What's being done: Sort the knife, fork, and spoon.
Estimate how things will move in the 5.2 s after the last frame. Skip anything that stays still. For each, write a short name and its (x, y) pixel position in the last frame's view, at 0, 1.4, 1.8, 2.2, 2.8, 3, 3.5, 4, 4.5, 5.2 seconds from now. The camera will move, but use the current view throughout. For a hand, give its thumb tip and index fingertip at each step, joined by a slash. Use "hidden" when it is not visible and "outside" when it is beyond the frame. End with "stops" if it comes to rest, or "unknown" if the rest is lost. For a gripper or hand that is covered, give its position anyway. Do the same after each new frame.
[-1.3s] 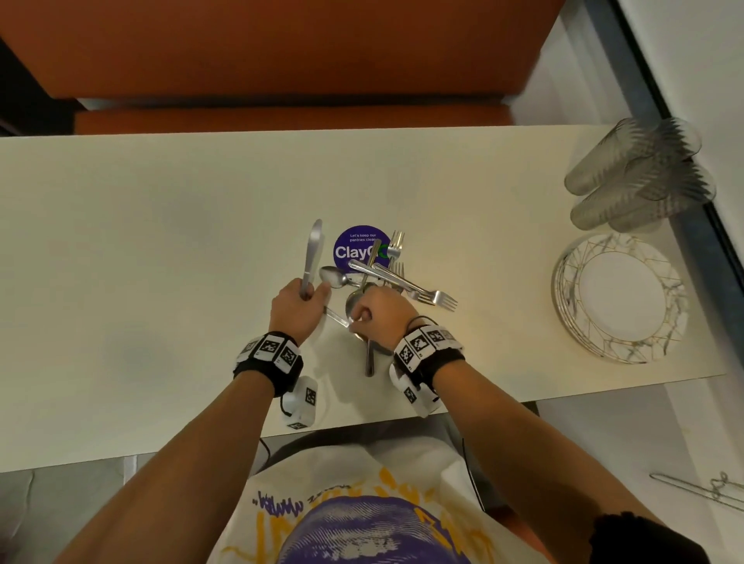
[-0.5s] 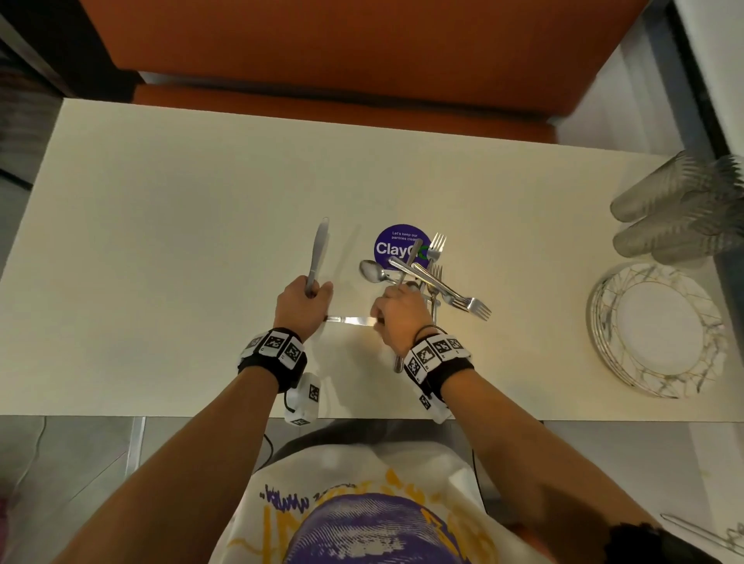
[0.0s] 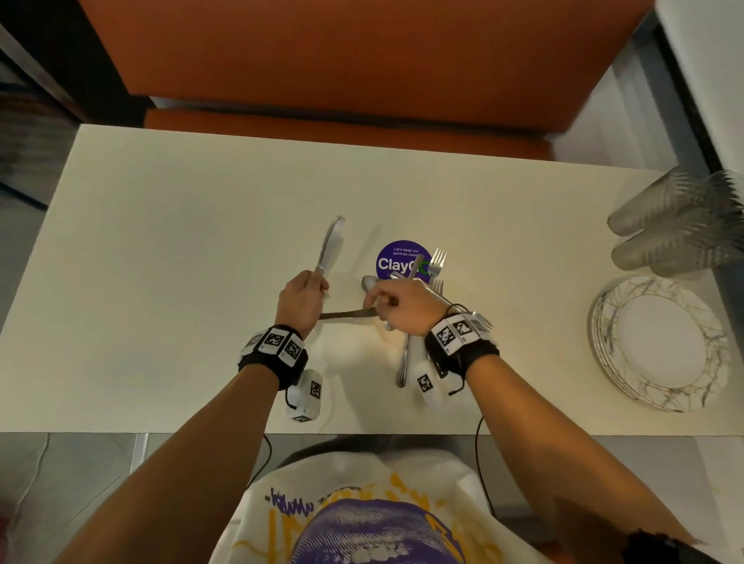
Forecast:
silver table knives: (328, 254) (517, 209) (550, 179) (519, 138) (505, 129) (504, 136) (500, 141) (502, 138) (445, 209) (445, 209)
silver spoon: hidden (392, 310) (392, 310) (392, 310) (392, 310) (392, 310) (392, 310) (392, 310) (393, 315) (362, 273)
left hand: (318, 274)/(327, 290) (391, 261)/(401, 280) (403, 263)/(399, 280) (384, 239)/(384, 234) (381, 241)/(380, 238) (380, 241)/(380, 238) (375, 245)/(376, 240) (379, 247)/(373, 232) (399, 297)/(384, 296) (363, 276)/(363, 275)
right hand: (381, 304)/(367, 303) (426, 206)/(432, 204) (430, 207)/(431, 211) (453, 204)/(453, 210) (445, 239)/(448, 243) (447, 248)/(446, 244) (447, 251)/(445, 248) (456, 247)/(454, 236) (412, 294)/(411, 282) (427, 294)/(429, 284)

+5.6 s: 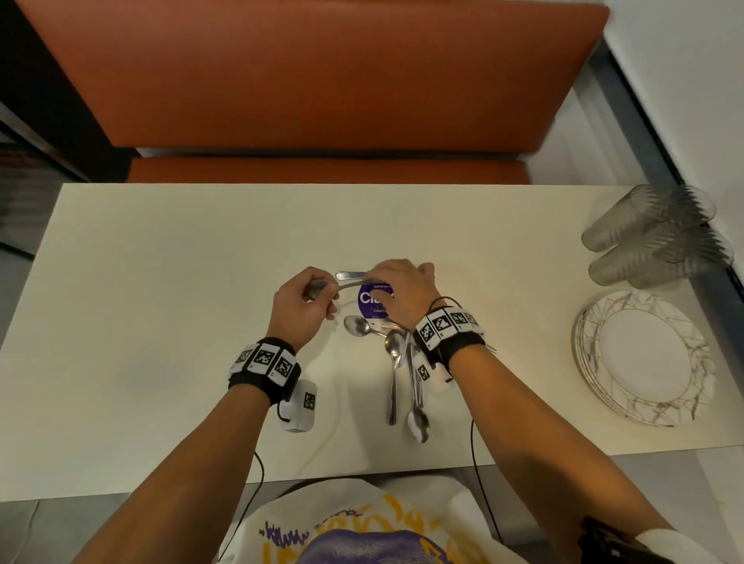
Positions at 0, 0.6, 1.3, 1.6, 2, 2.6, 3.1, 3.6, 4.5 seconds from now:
silver spoon: (341, 286) (345, 304) (337, 302) (342, 301) (363, 301) (359, 308) (320, 319) (310, 308) (357, 296)
silver spoon: (393, 372) (393, 372) (393, 356) (383, 333) (369, 309) hidden hidden hidden hidden
silver spoon: (365, 328) (365, 328) (365, 328) (365, 328) (365, 328) (365, 328) (367, 327) (360, 328) (370, 281)
left hand: (331, 290)/(333, 288) (334, 289)/(345, 287) (329, 310)/(342, 312) (341, 317)/(353, 309) (362, 311)/(378, 314) (357, 311)/(377, 316) (315, 340)/(330, 339) (308, 329)/(323, 326) (354, 306)/(369, 314)
right hand: (377, 287)/(367, 279) (346, 328)/(349, 313) (388, 351)/(397, 333) (387, 314)/(392, 314) (376, 296)/(386, 280) (374, 280)/(376, 276) (380, 338)/(376, 325) (379, 341)/(372, 332) (387, 265)/(389, 265)

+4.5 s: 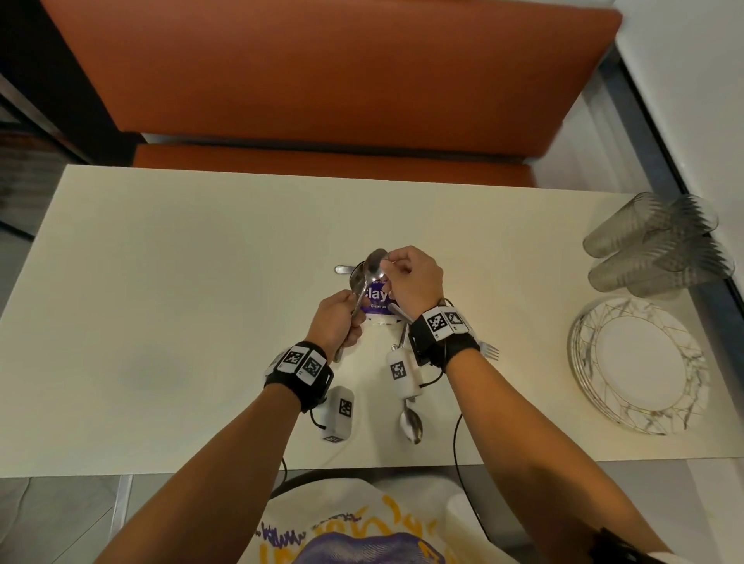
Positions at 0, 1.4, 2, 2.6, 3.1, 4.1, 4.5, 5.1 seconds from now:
silver spoon: (356, 291) (389, 261) (400, 314) (389, 366) (350, 353) (343, 298) (369, 239) (426, 218)
silver spoon: (409, 416) (409, 416) (407, 408) (393, 414) (377, 314) hidden hidden hidden
left hand: (351, 300)/(366, 309) (348, 301)/(364, 307) (363, 317)/(376, 324) (342, 341)/(359, 343) (316, 313)/(333, 318) (367, 301)/(380, 314) (372, 292)/(371, 292) (366, 296)/(368, 288)
right hand: (386, 260)/(388, 260) (427, 301)/(439, 304) (406, 362)/(398, 360) (404, 392)/(397, 396) (380, 318)/(379, 315) (388, 272)/(386, 268) (403, 262)/(399, 260) (429, 287)/(424, 287)

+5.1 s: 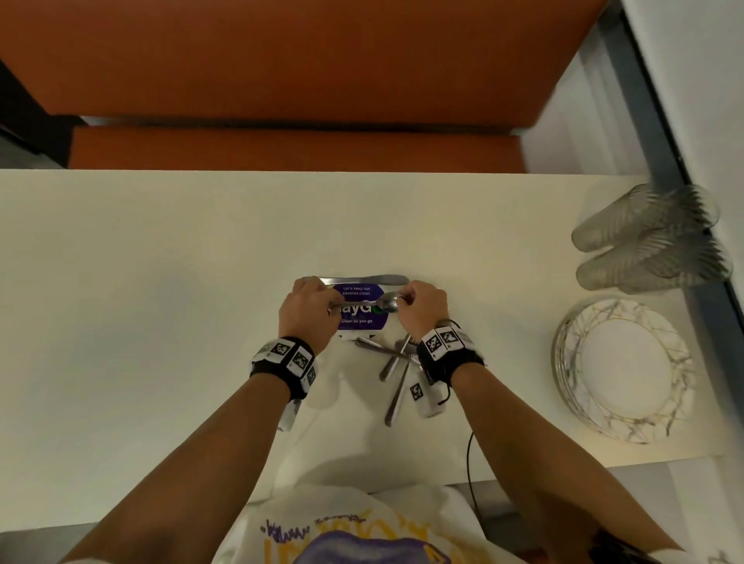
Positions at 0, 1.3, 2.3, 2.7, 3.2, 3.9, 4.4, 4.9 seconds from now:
silver spoon: (366, 303) (362, 352) stops
silver fork: (381, 349) (413, 361) (398, 305) (372, 292) (360, 280) (389, 294) (400, 287) (407, 308)
silver fork: (394, 359) (394, 359) (394, 359) (394, 359) (401, 340) hidden hidden hidden
silver fork: (441, 388) (441, 388) (441, 388) (441, 388) (441, 388) (441, 388) (441, 388) (445, 369)
left hand: (335, 311)/(338, 302) (398, 355)/(398, 345) (388, 325)/(400, 325) (364, 312)/(374, 317) (351, 299)/(365, 303) (376, 304)/(394, 313) (379, 304)/(390, 320) (392, 321)/(400, 339)
right hand: (404, 298)/(399, 297) (442, 340)/(440, 336) (421, 285)/(417, 288) (432, 298)/(435, 295) (429, 291)/(426, 292) (416, 267)/(417, 258) (431, 265)/(420, 265) (457, 358)/(454, 351)

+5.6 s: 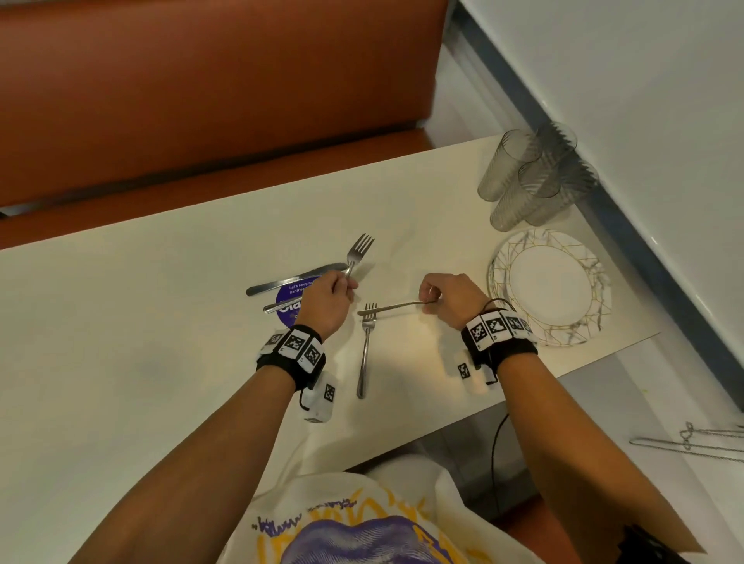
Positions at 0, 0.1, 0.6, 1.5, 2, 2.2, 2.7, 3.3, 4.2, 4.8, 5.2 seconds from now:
silver fork: (352, 262) (355, 258) (352, 267) (353, 288) (329, 278) (313, 287) (320, 284) (320, 294) (314, 315) stops
silver fork: (401, 306) (393, 300) (372, 279) hidden hidden hidden hidden hidden hidden hidden hidden
silver fork: (365, 350) (365, 350) (365, 350) (365, 350) (365, 350) (364, 351) (324, 303) hidden hidden hidden hidden
left hand: (340, 278)/(353, 286) (341, 273)/(352, 282) (340, 283)/(352, 293) (345, 286)/(363, 298) (319, 296)/(332, 302) (302, 303)/(319, 308) (312, 299)/(325, 306) (315, 291)/(331, 301) (286, 329)/(288, 321) (285, 330)/(289, 319) (295, 331)/(288, 316)
right hand: (426, 311)/(425, 304) (414, 300)/(413, 293) (372, 272)/(382, 252) (370, 256)/(368, 246) (369, 280)/(369, 277) (365, 312)/(370, 301) (339, 260)/(341, 259) (336, 254)/(331, 244) (348, 304)/(349, 301) (352, 306)/(353, 299) (354, 299)/(353, 295)

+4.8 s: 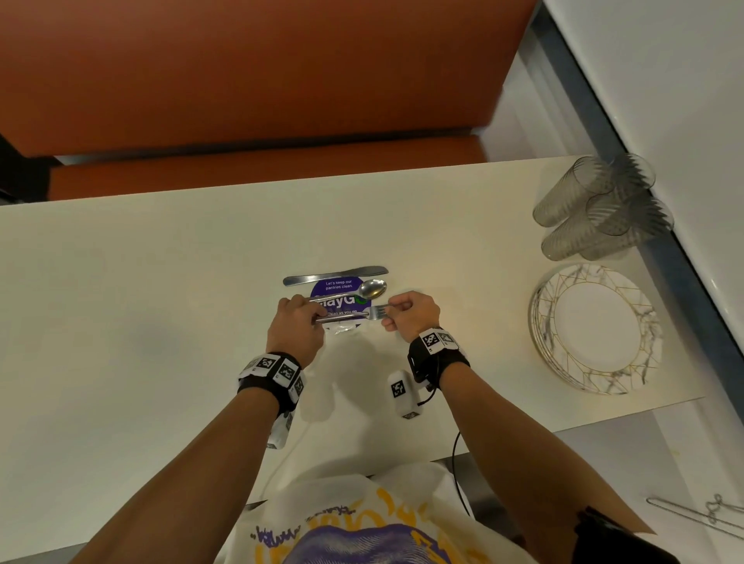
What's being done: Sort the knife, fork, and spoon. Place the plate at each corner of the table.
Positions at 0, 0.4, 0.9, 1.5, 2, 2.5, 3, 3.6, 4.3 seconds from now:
small marbled plate: (598, 327) (598, 327) (598, 327) (598, 327) (583, 326) (484, 295) (388, 267) (443, 191) (430, 222)
stack of large marbled plates: (593, 330) (593, 330) (593, 330) (593, 330) (580, 329) (481, 302) (378, 283) (282, 251) (300, 248)
left hand: (316, 326)/(322, 316) (326, 330)/(321, 313) (402, 322)/(410, 319) (558, 306)/(532, 284) (551, 309)/(525, 294) (435, 276)/(425, 282) (304, 258)/(316, 266) (219, 261)/(203, 280) (242, 255)/(233, 265)
right hand: (387, 314)/(390, 307) (390, 307)/(390, 303) (465, 339)/(454, 330) (643, 313)/(636, 301) (619, 310)/(630, 302) (528, 282)/(532, 276) (446, 253)/(456, 243) (495, 215)/(497, 205) (471, 240)/(477, 238)

